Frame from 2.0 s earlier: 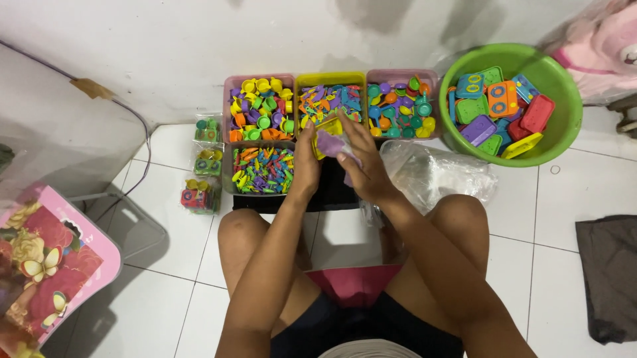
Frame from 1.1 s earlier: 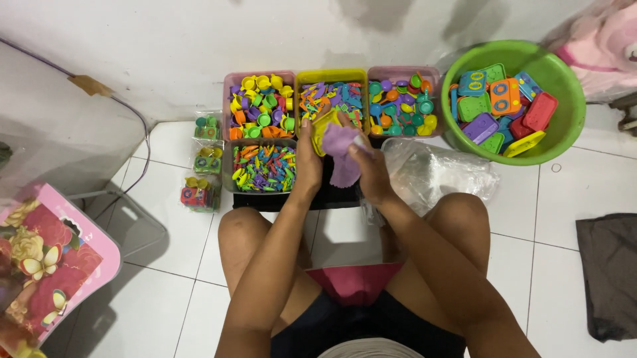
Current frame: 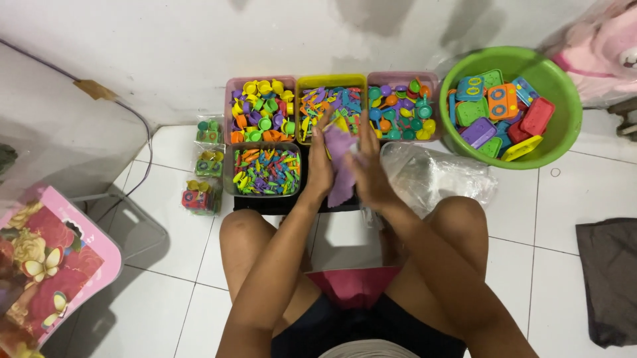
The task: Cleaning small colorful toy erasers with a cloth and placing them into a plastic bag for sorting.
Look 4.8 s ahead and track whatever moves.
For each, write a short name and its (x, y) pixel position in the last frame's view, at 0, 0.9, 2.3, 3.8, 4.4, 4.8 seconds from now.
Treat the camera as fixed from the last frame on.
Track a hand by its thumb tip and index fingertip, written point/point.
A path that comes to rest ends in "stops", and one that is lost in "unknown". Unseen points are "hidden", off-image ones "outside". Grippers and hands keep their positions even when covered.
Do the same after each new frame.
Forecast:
yellow toy stove: (336, 129) (317, 131) (320, 132) (336, 123) stops
purple cleaning cloth: (340, 161) (355, 144) (334, 164) (340, 164) (341, 158) (353, 151)
left hand: (315, 125)/(329, 103) (299, 122)/(304, 101) (322, 150)/(315, 111) (346, 143)/(326, 110) (332, 130)/(327, 112) (314, 118)/(338, 130)
right hand: (344, 153)/(362, 114) (362, 138)/(364, 156) (331, 164)/(325, 164) (342, 149)/(344, 158) (347, 153)/(346, 160) (361, 143)/(356, 149)

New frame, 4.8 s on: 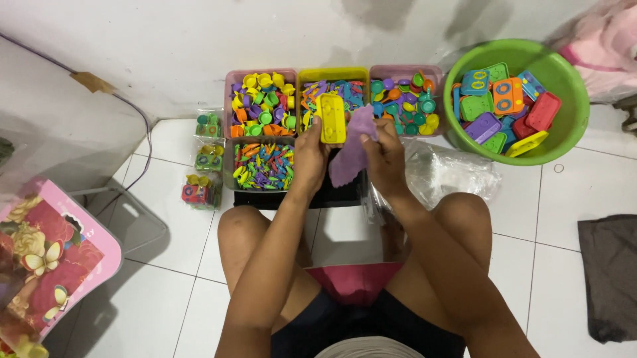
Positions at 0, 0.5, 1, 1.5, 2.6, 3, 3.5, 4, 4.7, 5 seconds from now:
yellow toy stove: (331, 118) (338, 111) (332, 111) (333, 102) (329, 105) (325, 111) (327, 104) (327, 95) (323, 106) (313, 110)
purple cleaning cloth: (353, 147) (344, 141) (335, 147) (346, 140) (342, 126) (339, 128) (334, 129) (344, 135) (339, 146) (351, 135)
left hand: (315, 114)/(339, 126) (320, 126)/(342, 139) (317, 119)/(335, 139) (321, 107)/(319, 89) (317, 93)/(324, 80) (312, 97)/(321, 85) (316, 98)/(325, 82) (323, 100)/(329, 76) (303, 96)/(325, 80) (283, 91)/(313, 85)
right hand: (362, 139)/(357, 145) (347, 141)/(340, 142) (338, 147)/(332, 148) (359, 134)/(346, 129) (352, 118)/(342, 107) (350, 126)/(338, 114) (336, 137)/(327, 123) (352, 126)/(342, 115) (342, 134)/(328, 126) (370, 114)/(363, 108)

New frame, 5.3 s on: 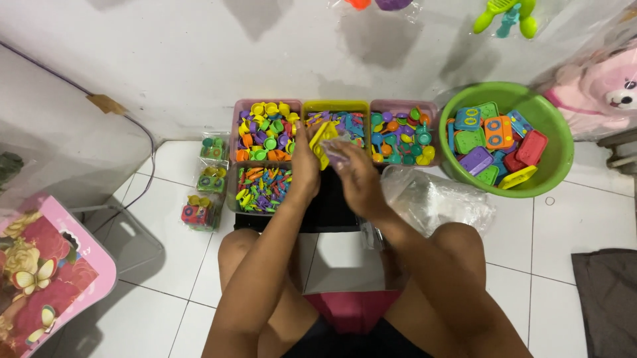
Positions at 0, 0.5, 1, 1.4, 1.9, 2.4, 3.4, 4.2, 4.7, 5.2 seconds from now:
yellow toy stove: (322, 142) (321, 144) (321, 140) (332, 134) (346, 124) (351, 134) (337, 126) (339, 132) (322, 132) (330, 134)
purple cleaning cloth: (335, 154) (331, 156) (335, 155) (342, 151) (352, 157) (359, 169) (344, 155) (351, 160) (362, 153) (340, 148)
left hand: (293, 121)/(323, 121) (287, 121)/(315, 128) (299, 120)/(328, 126) (311, 128)/(329, 131) (346, 141)/(339, 125) (360, 159)/(344, 136) (319, 133)/(319, 141) (322, 137)/(331, 137) (310, 131)/(319, 130) (319, 140)/(332, 142)
right hand: (337, 161)/(333, 142) (330, 163)/(329, 139) (334, 162)/(334, 139) (346, 155)/(344, 135) (362, 151)/(359, 136) (362, 151)/(365, 141) (347, 163)/(335, 154) (361, 151)/(353, 146) (395, 134)/(393, 128) (345, 154)/(339, 150)

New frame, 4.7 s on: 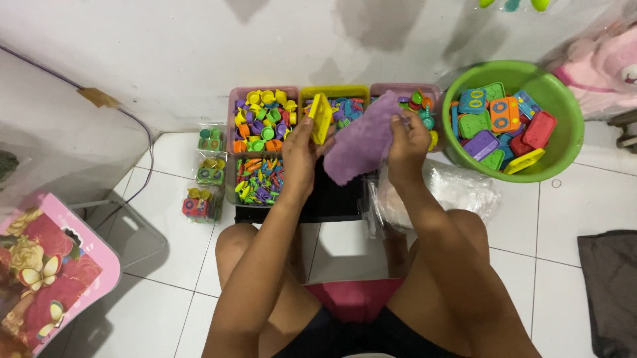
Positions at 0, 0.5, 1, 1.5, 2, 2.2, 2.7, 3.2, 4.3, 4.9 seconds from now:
yellow toy stove: (320, 118) (329, 120) (341, 129) (321, 126) (327, 131) (327, 132) (332, 134) (344, 132) (355, 134) (351, 126)
purple cleaning cloth: (362, 139) (339, 134) (350, 159) (359, 149) (342, 154) (353, 150) (354, 155) (354, 158) (352, 156) (357, 165)
left hand: (307, 118)/(317, 116) (318, 127)/(331, 128) (329, 112)/(339, 123) (298, 110)/(324, 113) (310, 113)/(314, 116) (310, 113)/(315, 110) (318, 124)/(344, 115) (338, 138)/(350, 115) (361, 157)/(353, 116) (355, 143)/(346, 114)
right hand: (396, 119)/(394, 113) (344, 141)/(338, 136) (359, 137)/(354, 137) (387, 124)/(377, 129) (344, 148)/(343, 146) (373, 123)/(358, 135) (361, 139)/(357, 131) (356, 140)/(355, 137) (364, 136)/(358, 137) (361, 140)/(359, 138)

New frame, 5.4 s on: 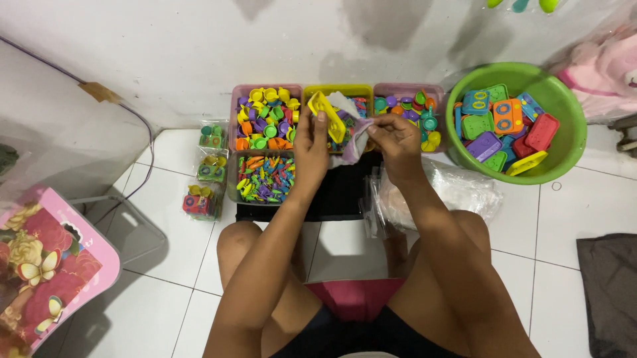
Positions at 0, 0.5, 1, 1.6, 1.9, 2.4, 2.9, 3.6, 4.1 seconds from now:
yellow toy stove: (327, 116) (346, 124) (351, 122) (354, 138) (354, 147) (343, 149) (351, 159) (353, 147) (347, 134)
purple cleaning cloth: (353, 134) (356, 165) (360, 157) (365, 147) (361, 122) (359, 134) (356, 130) (351, 121) (360, 147)
left hand: (323, 114)/(316, 102) (347, 134)/(338, 115) (361, 137)/(346, 108) (356, 138)/(349, 123) (355, 135)/(362, 135) (344, 117)/(351, 141) (357, 124)/(362, 148) (357, 135)/(358, 137) (355, 146)/(343, 110)
right hand: (370, 129)/(370, 122) (356, 140)/(358, 134) (362, 135)/(362, 133) (364, 126)/(366, 124) (369, 130)/(369, 128) (362, 128)/(362, 129) (365, 128)/(363, 126) (367, 124)/(364, 124) (360, 130)/(370, 120)

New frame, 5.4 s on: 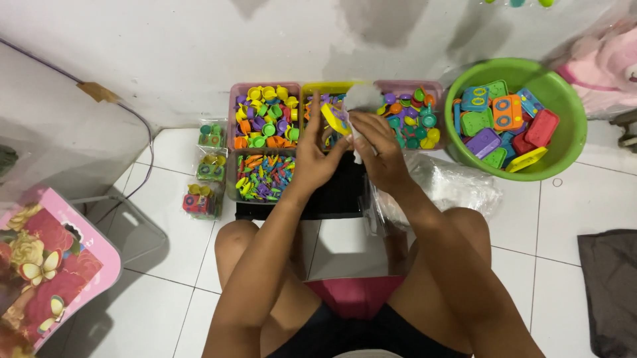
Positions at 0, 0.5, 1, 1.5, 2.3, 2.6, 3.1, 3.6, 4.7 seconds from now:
yellow toy stove: (334, 119) (333, 116) (348, 138) (326, 126) (329, 145) (329, 143) (328, 141) (344, 138) (338, 128)
purple cleaning cloth: (359, 109) (356, 113) (354, 118) (338, 131) (334, 122) (331, 125) (336, 121) (351, 129) (366, 130)
left hand: (353, 137)/(317, 91) (339, 128)/(323, 100) (354, 130)/(336, 103) (316, 114)/(315, 99) (316, 121)/(319, 112) (315, 122)/(318, 114) (316, 124)/(320, 117) (339, 124)/(334, 111) (347, 134)/(324, 112)
right hand: (356, 137)/(346, 120) (347, 139)/(339, 118) (360, 131)/(345, 134) (339, 153)/(331, 153) (334, 150)/(325, 128) (334, 152)/(324, 132) (335, 146)/(324, 128) (352, 131)/(341, 116) (380, 115)/(371, 134)

